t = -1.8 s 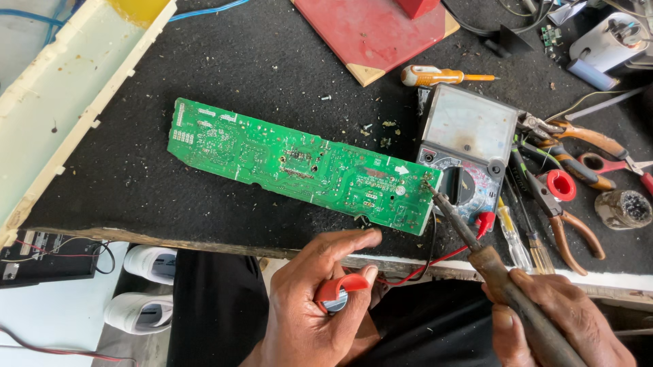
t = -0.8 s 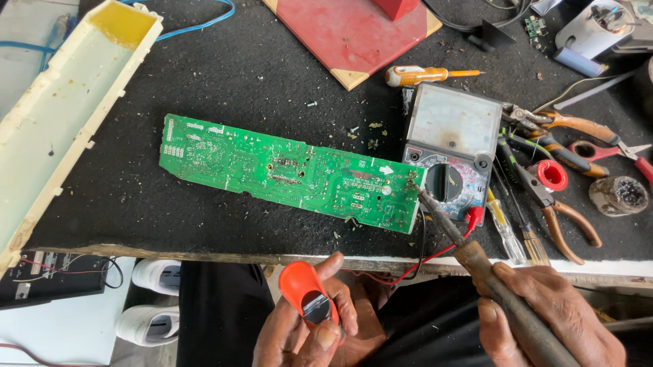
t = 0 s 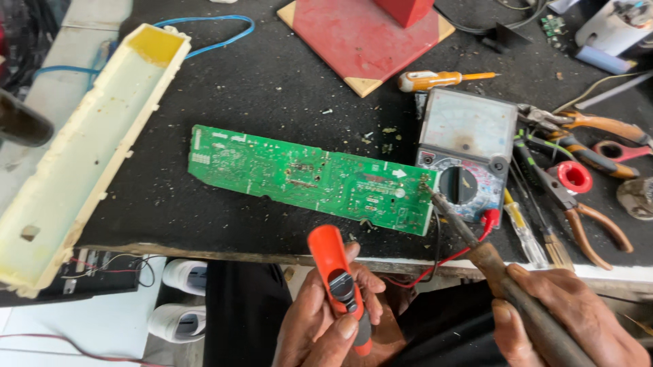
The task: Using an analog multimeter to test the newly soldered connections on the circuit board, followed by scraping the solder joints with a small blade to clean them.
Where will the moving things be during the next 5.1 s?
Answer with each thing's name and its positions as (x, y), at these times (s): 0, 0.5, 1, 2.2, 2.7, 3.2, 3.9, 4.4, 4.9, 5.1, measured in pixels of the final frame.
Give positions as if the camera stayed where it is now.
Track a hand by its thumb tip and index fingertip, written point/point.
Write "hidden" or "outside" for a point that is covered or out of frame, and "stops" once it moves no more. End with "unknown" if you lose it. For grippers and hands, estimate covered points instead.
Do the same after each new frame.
red desoldering pump: (341, 286) (343, 284) (306, 162) (375, 90) (360, 84) (377, 89) (437, 99) (235, 142) (381, 176) (395, 186)
wooden-handled soldering iron: (494, 270) (496, 270) (496, 268) (496, 262) (495, 262) (497, 262) (508, 266) (506, 297) (486, 283) (484, 282)
left hand: (349, 319)/(355, 248) (354, 312)/(357, 249) (345, 207)/(313, 104) (402, 136)/(376, 33) (391, 122)/(359, 29) (406, 128)/(378, 34) (461, 155)/(464, 69) (290, 189)/(251, 85) (380, 208)/(380, 147) (386, 209)/(392, 150)
right hand: (499, 299)/(516, 268) (503, 295)/(522, 265) (504, 299)/(518, 267) (502, 288)/(518, 263) (500, 290)/(512, 265) (499, 285)/(512, 266) (521, 295)/(520, 271) (514, 350)/(538, 306) (496, 329)/(509, 281) (493, 331)/(505, 282)

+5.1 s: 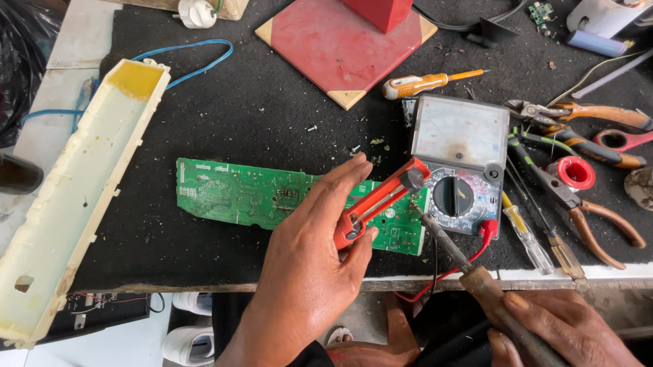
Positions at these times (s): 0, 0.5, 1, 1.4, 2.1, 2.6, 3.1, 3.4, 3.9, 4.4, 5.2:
red desoldering pump: (375, 203) (381, 205) (382, 211) (362, 235) (360, 228) (354, 223) (358, 227) (360, 228) (349, 208) (275, 315) (309, 160)
wooden-handled soldering iron: (485, 288) (463, 293) (465, 288) (444, 307) (459, 315) (467, 298) (481, 291) (479, 294) (474, 293) stops
green circuit board: (291, 201) (297, 205) (303, 202) (299, 212) (303, 212) (295, 214) (288, 215) (288, 216) (294, 218) stops
analog multimeter: (459, 164) (467, 164) (470, 165) (475, 167) (473, 169) stops
left hand: (370, 227)/(368, 167) (371, 233)/(374, 168) (389, 264)/(380, 170) (351, 264)/(374, 200) (352, 265)/(375, 200) (350, 258)/(362, 196) (350, 256)/(358, 199) (351, 257)/(357, 199) (357, 245)/(351, 179) (293, 336)/(325, 332) (391, 212)/(355, 107)
right hand: (499, 339)/(506, 288) (466, 331)/(484, 293) (471, 323)/(484, 294) outside/(468, 313) outside/(480, 322) (476, 346)/(488, 294) (505, 346)/(504, 285) (497, 349)/(498, 290) (486, 333)/(505, 348) (485, 340)/(484, 287) (489, 332)/(501, 290)

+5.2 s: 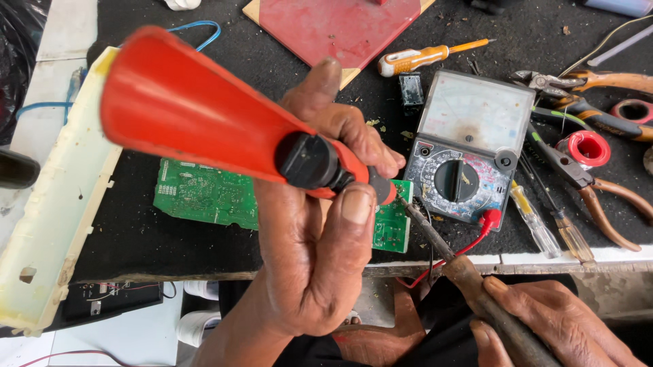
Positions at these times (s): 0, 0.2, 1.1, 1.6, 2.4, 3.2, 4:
red desoldering pump: (270, 143) (283, 137) (354, 183) (227, 187) (303, 213) (338, 224) (334, 229)
wooden-handled soldering iron: (467, 279) (467, 279) (515, 296) (490, 293) (480, 276) (475, 277) (479, 271)
left hand: (359, 198)/(324, 81) (368, 189)/(356, 87) (412, 222)/(412, 151) (258, 229)/(280, 173) (327, 242)/(332, 196) (332, 243)/(334, 238) (330, 244)/(332, 241)
right hand: (485, 319)/(498, 276) (482, 318)/(497, 280) (531, 359)/(550, 284) (504, 353)/(514, 292) (495, 320)/(501, 269) (479, 318)/(491, 271) (491, 306)/(505, 271)

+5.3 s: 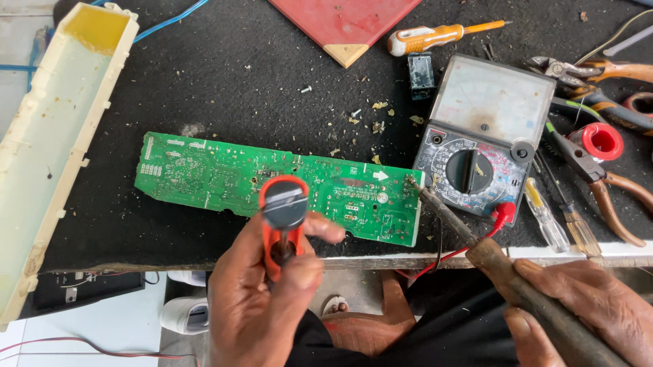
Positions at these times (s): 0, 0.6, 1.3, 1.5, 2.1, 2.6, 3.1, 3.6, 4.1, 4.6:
red desoldering pump: (284, 226) (238, 271) (251, 283) (242, 259) (321, 56) (344, 67) (219, 73) (312, 170) (342, 191) (354, 191)
wooden-handled soldering iron: (498, 265) (496, 265) (494, 266) (494, 265) (490, 264) (491, 264) (532, 289) (492, 278) (490, 272) (481, 275)
left hand: (310, 258)/(325, 235) (200, 296)/(291, 299) (288, 295)/(312, 314) (285, 301)/(331, 292) (384, 131)/(382, 86) (395, 136)/(396, 89) unknown
right hand: (514, 302)/(526, 264) (511, 302)/(526, 263) (504, 300)/(522, 264) (504, 304)/(525, 264) (501, 299)/(522, 265) (500, 299)/(522, 264) (537, 349)/(576, 295) (508, 334)/(518, 274) (505, 328)/(513, 267) (490, 329)/(505, 272)

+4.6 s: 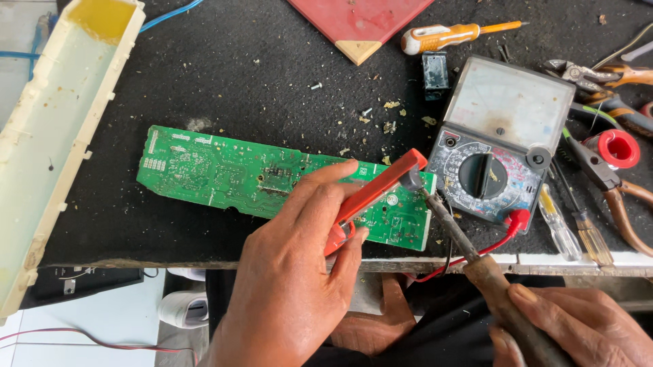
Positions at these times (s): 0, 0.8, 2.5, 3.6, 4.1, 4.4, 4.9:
red desoldering pump: (369, 194) (241, 242) (254, 44) (310, 239) (248, 279) (209, 338) (268, 208)
wooden-handled soldering iron: (491, 281) (494, 282) hidden (517, 273) (513, 273) stops
left hand: (356, 231)/(362, 207) (304, 294)/(331, 295) (355, 95)/(341, 32) (338, 273)/(339, 207) (249, 323)/(304, 288) (291, 340)/(296, 347) (314, 260)/(326, 174)

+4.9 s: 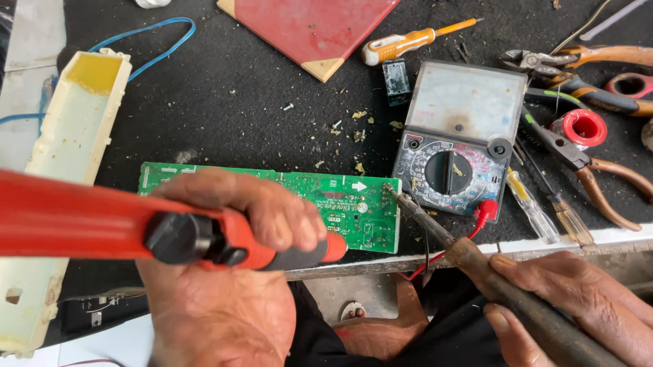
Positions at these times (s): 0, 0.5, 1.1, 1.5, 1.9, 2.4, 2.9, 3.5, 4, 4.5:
red desoldering pump: (173, 230) (236, 120) (269, 121) (185, 155) (196, 200) (302, 216) (297, 213) (172, 328) outside (126, 236)
wooden-handled soldering iron: (474, 265) (473, 264) (474, 265) (529, 286) (488, 281) (477, 272) (453, 282) stops
left hand: (212, 268)/(233, 196) (317, 170)/(279, 72) (349, 176)/(331, 80) (266, 189)/(241, 113) (262, 253)/(252, 193) (314, 240)/(302, 216) (317, 241)/(293, 213) (191, 328)/(259, 318) (257, 339)/(268, 366) (188, 273)/(241, 204)
right hand: (489, 295)/(507, 259) (490, 285)/(502, 260) (491, 290)/(503, 263) (549, 347)/(567, 288) (508, 323)/(523, 271) (497, 314)/(501, 268) (459, 319)/(473, 277) (459, 316)/(475, 281) (455, 324)/(475, 285) (457, 333)/(473, 290)

